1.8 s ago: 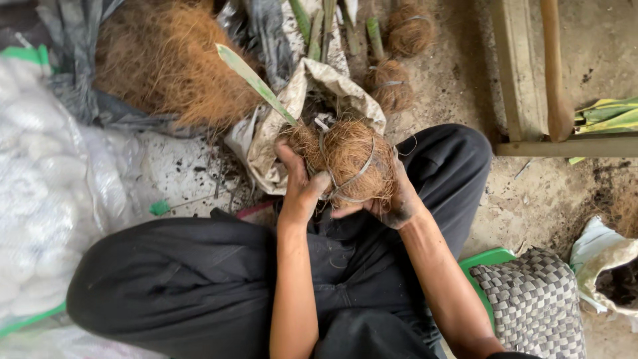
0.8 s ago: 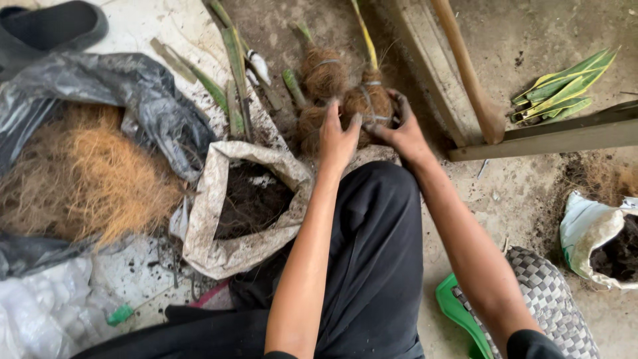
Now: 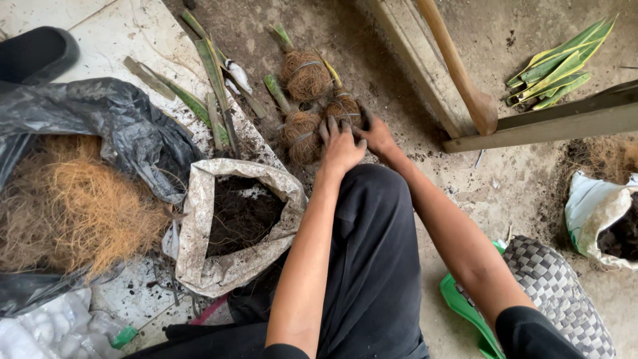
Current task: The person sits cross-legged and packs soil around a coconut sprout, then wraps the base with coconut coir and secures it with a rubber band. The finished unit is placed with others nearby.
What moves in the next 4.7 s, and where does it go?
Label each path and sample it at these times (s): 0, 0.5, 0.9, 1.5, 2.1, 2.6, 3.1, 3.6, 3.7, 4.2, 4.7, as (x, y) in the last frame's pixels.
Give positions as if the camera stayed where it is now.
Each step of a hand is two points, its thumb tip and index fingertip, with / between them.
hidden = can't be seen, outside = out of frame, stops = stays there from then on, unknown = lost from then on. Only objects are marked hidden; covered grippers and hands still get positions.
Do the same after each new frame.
long green leaf cutting: (212, 75) (212, 75) (212, 75) (212, 75) (212, 75) (212, 75) (225, 69) (229, 92) (203, 139) (155, 232) (175, 172)
white woven sack of soil: (237, 221) (237, 221) (242, 204) (242, 201) (221, 228) (235, 228) (227, 230) (198, 260) stops
left hand: (369, 137)/(347, 113) (336, 138)/(324, 121) (261, 215)/(256, 209) (262, 211)/(236, 198) (263, 178)/(249, 161) (280, 189)/(265, 168) (286, 189)/(271, 171) (247, 178)/(242, 166) (253, 182)/(239, 167) (231, 195)/(248, 188) (239, 194)/(249, 177)
right hand: (340, 121)/(352, 82) (347, 118)/(342, 99) (264, 215)/(256, 198) (276, 209)/(266, 191) (259, 134)/(253, 124) (239, 133)/(238, 118) (236, 129)/(251, 109) (259, 117)/(263, 117) (258, 165)/(258, 160) (283, 199)/(273, 158) (277, 176)/(292, 159)

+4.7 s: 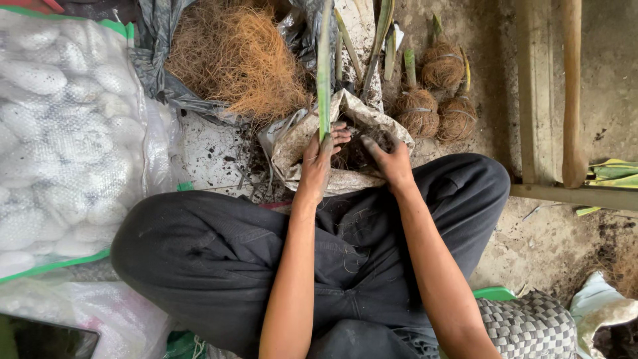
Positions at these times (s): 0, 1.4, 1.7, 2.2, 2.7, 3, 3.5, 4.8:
long green leaf cutting: (324, 75) (351, 89) (351, 87) (333, 90) (330, 88) (329, 92) (293, 101) (361, 99)
left hand: (330, 133)/(343, 125) (355, 144)/(356, 121) (356, 144)/(354, 125) (358, 134)/(333, 121) (354, 136)/(327, 122) (352, 143)/(344, 128) (338, 130)/(332, 127) (349, 132)/(355, 121)
right hand: (362, 137)/(375, 133) (345, 163)/(344, 146) (341, 161)/(342, 144) (344, 154)/(356, 127) (348, 154)/(351, 140) (347, 155)/(353, 141) (355, 151)/(354, 137) (346, 151)/(369, 148)

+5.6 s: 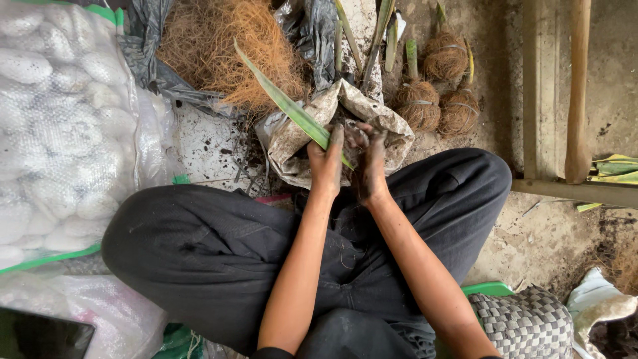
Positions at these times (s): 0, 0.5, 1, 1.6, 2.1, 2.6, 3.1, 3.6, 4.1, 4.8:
long green leaf cutting: (291, 108) (288, 110) (287, 102) (298, 106) (320, 91) (303, 105) (287, 107) (304, 96) (309, 101) (297, 99)
left hand: (342, 125)/(347, 128) (350, 129)/(356, 118) (346, 125)/(351, 128) (350, 127)/(351, 128) (358, 127)/(349, 115) (359, 130)/(364, 124) (344, 124)/(347, 133) (350, 128)/(346, 117) (357, 126)/(353, 119) (347, 128)/(353, 130)
right hand: (383, 126)/(359, 118) (347, 135)/(341, 126) (357, 129)/(358, 118) (380, 119)/(351, 119) (360, 126)/(346, 128) (356, 131)/(369, 117) (368, 125)/(355, 122) (356, 135)/(353, 118) (354, 132)/(345, 129) (368, 129)/(354, 117)

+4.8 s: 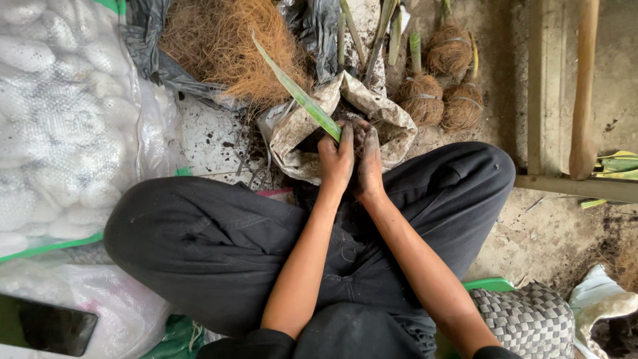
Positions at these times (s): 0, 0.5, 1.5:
long green leaf cutting: (299, 94) (315, 93) (303, 97)
right hand: (370, 124)/(356, 111) (357, 131)/(351, 125) (359, 135)/(362, 119)

